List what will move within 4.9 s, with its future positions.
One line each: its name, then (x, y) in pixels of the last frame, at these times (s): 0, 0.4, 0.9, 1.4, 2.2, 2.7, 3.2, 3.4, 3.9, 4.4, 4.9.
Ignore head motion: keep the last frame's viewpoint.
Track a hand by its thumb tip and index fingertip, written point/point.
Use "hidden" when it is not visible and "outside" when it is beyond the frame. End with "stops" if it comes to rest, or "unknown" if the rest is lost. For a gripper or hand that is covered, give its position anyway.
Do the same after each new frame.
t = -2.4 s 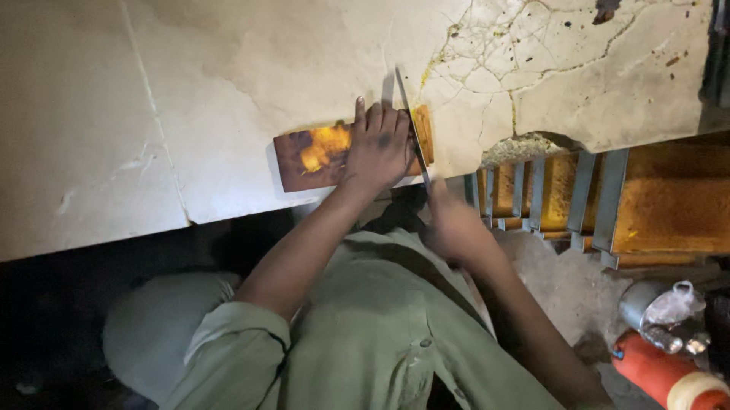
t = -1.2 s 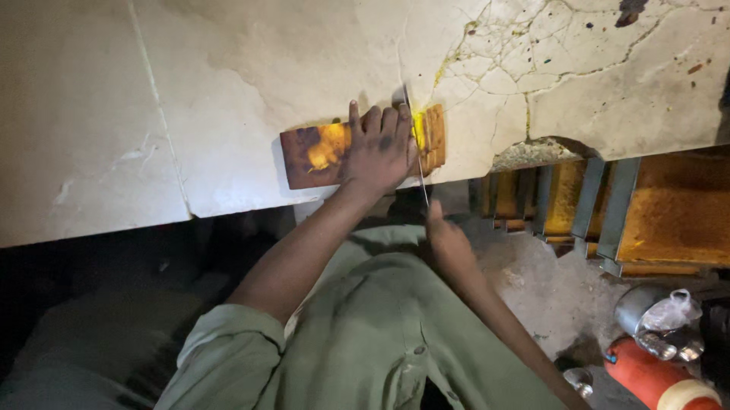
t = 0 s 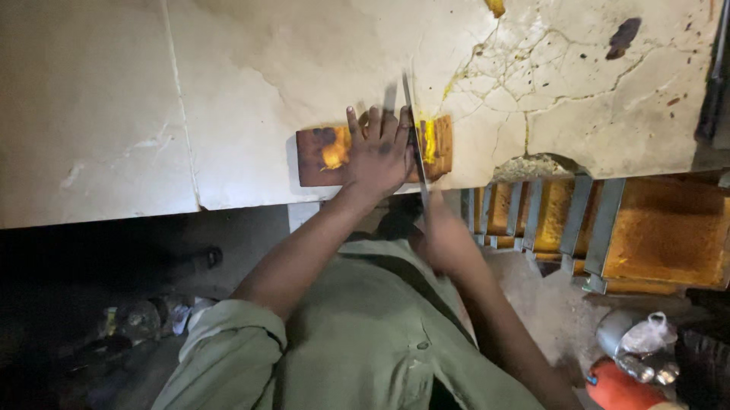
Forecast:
long knife with wooden handle: (419, 159) (413, 142) (424, 205) (409, 160) (417, 206) (388, 119) (395, 139) (388, 133) (388, 130) (387, 170) (403, 211)
left hand: (410, 150)/(401, 109) (408, 148)/(399, 108) (406, 150)/(395, 111) (399, 149)/(389, 107) (394, 152)/(385, 111) (387, 146)/(376, 103) (387, 148)/(373, 105) (381, 147)/(370, 106) (377, 145)/(366, 104) (375, 151)/(364, 110) (372, 151)/(362, 111)
right hand: (414, 229)/(436, 181) (417, 215)/(428, 179) (428, 273)/(437, 236) (412, 239)/(426, 200) (415, 284)/(430, 246) (387, 194)/(401, 147) (391, 203)/(407, 178) (394, 211)/(405, 178) (384, 197)/(405, 155) (390, 237)/(406, 199) (407, 244)/(415, 244)

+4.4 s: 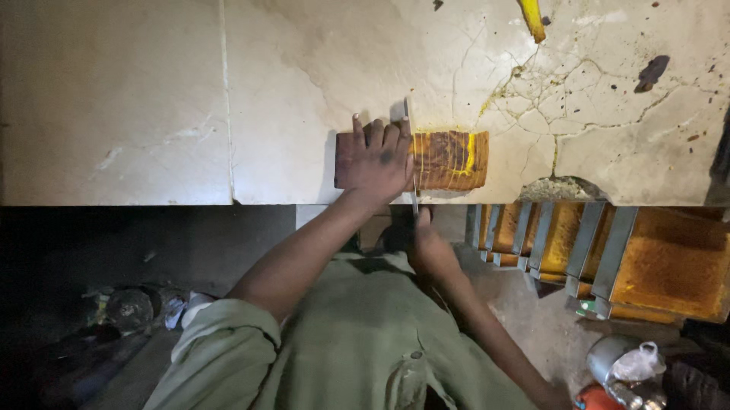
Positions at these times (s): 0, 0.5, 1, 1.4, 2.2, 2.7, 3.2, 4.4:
long knife with wooden handle: (413, 180) (424, 221) (404, 135) (402, 176) (400, 154) (401, 207) (398, 194) (379, 129)
left hand: (407, 161)/(401, 120) (406, 161)/(400, 121) (397, 149)/(391, 113) (398, 157)/(390, 119) (392, 153)/(386, 114) (390, 160)/(384, 119) (385, 157)/(379, 117) (372, 153)/(365, 114)
right hand: (410, 246)/(430, 210) (427, 254)/(433, 254) (390, 204)/(408, 168) (406, 247)/(423, 212) (398, 223)/(416, 182) (393, 276)/(413, 243) (392, 264)/(412, 222) (377, 205)/(394, 174)

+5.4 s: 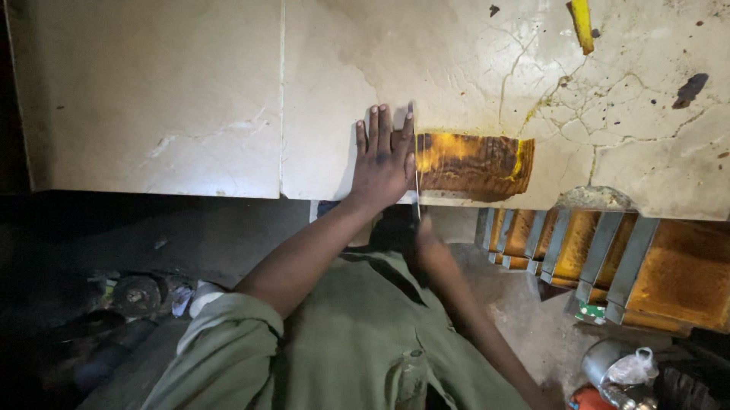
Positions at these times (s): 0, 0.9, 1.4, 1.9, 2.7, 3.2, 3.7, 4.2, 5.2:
browned yellow cake strip: (456, 165) (459, 162) (457, 163) (457, 165) (454, 155) (464, 160) (252, 25) outside outside
long knife with wooden handle: (416, 188) (410, 129) (405, 174) (403, 212) (468, 171) (523, 124) (356, 13) outside (692, 108)
dark cake crust end slice: hidden hidden hidden hidden (350, 132) outside stops
left hand: (410, 155)/(407, 114) (400, 151)/(398, 110) (398, 156)/(396, 115) (391, 159)/(391, 118) (377, 144)/(358, 129) (431, 171)/(421, 109) (221, 70)/(162, 32) (235, 91)/(198, 54) (469, 200)/(453, 165)
right hand: (415, 258)/(433, 221) (395, 200)/(413, 170) (391, 241)/(414, 200) (394, 275)/(415, 234) (466, 242)/(478, 229) (522, 179)/(530, 170) (345, 70)/(349, 59) (265, 4)/outside (725, 149)/outside

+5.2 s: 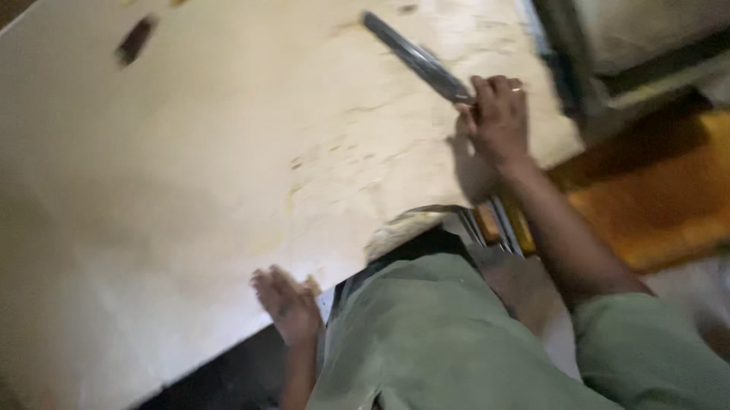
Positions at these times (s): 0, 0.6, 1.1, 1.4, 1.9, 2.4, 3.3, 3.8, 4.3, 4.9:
long knife with black handle: (545, 51) (545, 51) (545, 51) (545, 51) (545, 51) (410, 97) (184, 173) (179, 194) (198, 180) (306, 158)
rectangular metal baking tray: (639, 188) (646, 203) (600, 257) (508, 279) (268, 216) (276, 214) (306, 202) (290, 200) (297, 201) (304, 227)
golden sheet cake: (639, 194) (650, 205) (504, 211) (432, 214) (265, 221) (271, 218) (298, 211) (283, 209) (288, 208) (294, 231)
left hand: (308, 282)/(271, 270) (369, 245)/(344, 212) (415, 304)/(407, 245) outside/(296, 322) (309, 286)/(301, 267) (329, 258)/(308, 242) (199, 225)/(178, 219) (176, 227)/(163, 223) (184, 227)/(170, 221) (192, 235)/(167, 221)
right hand: (469, 108)/(477, 87) (543, 209)/(549, 203) (696, 327)/(695, 300) (688, 390)/(661, 318) (511, 139)/(512, 131) unknown

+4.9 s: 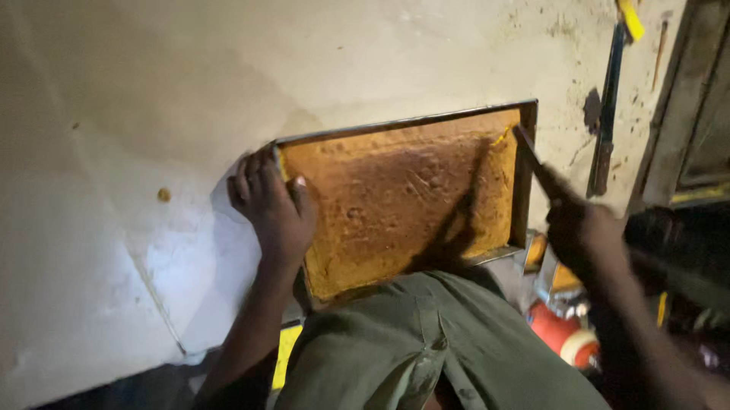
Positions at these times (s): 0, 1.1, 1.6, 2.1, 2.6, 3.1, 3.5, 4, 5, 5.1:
long knife with black handle: (542, 173) (516, 263) (539, 268) (556, 272) (383, 240) (333, 217) (389, 327) (604, 186) (654, 119) (654, 119)
rectangular metal baking tray: (405, 203) (430, 182) (432, 177) (424, 166) (458, 197) (455, 196) (452, 192) (428, 182) (476, 173) (466, 205)
golden sheet cake: (405, 207) (434, 189) (441, 188) (431, 177) (457, 208) (450, 199) (454, 196) (439, 192) (502, 212) hidden
left hand: (298, 178)/(271, 148) (303, 157)/(279, 130) (306, 186)/(285, 181) (303, 178)/(280, 164) (312, 176)/(303, 157) (333, 143)/(320, 127) (327, 143)/(318, 136) (309, 137)/(305, 120) (288, 233)/(265, 221) (287, 270)/(261, 249)
right hand: (556, 202)/(546, 156) (522, 254)/(482, 219) (367, 295)/(356, 282) (554, 258)/(544, 246) (390, 247)/(383, 203) (351, 223)/(334, 185) (384, 334)/(381, 293) (580, 193)/(595, 170) (610, 146)/(613, 139) (601, 186)/(610, 166)

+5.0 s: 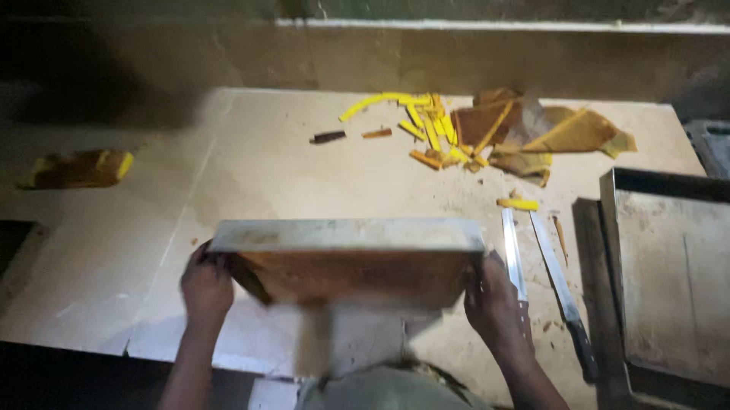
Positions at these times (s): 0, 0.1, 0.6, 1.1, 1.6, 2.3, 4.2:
rectangular metal baking tray: (348, 262) (342, 285) (351, 281) (354, 288) (344, 249) (637, 324) hidden
left hand: (231, 258)/(226, 251) (222, 290)/(218, 270) (257, 272)/(259, 255) (266, 266)/(275, 260) (247, 255)/(254, 224) (473, 276)/(479, 242) (278, 233)/(279, 217)
right hand: (468, 277)/(472, 274) (470, 312)/(468, 291) (435, 313)/(446, 315) (441, 306)/(449, 300) (440, 295)/(458, 263) outside (551, 373)/(563, 377)

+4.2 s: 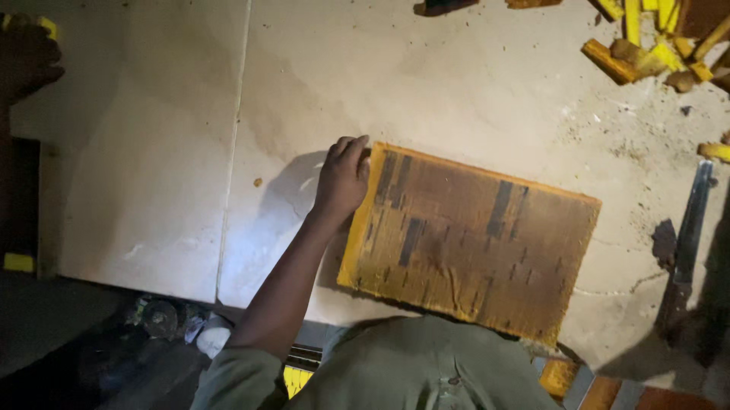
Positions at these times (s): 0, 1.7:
left hand: (367, 163)/(366, 139) (373, 286)/(377, 264)

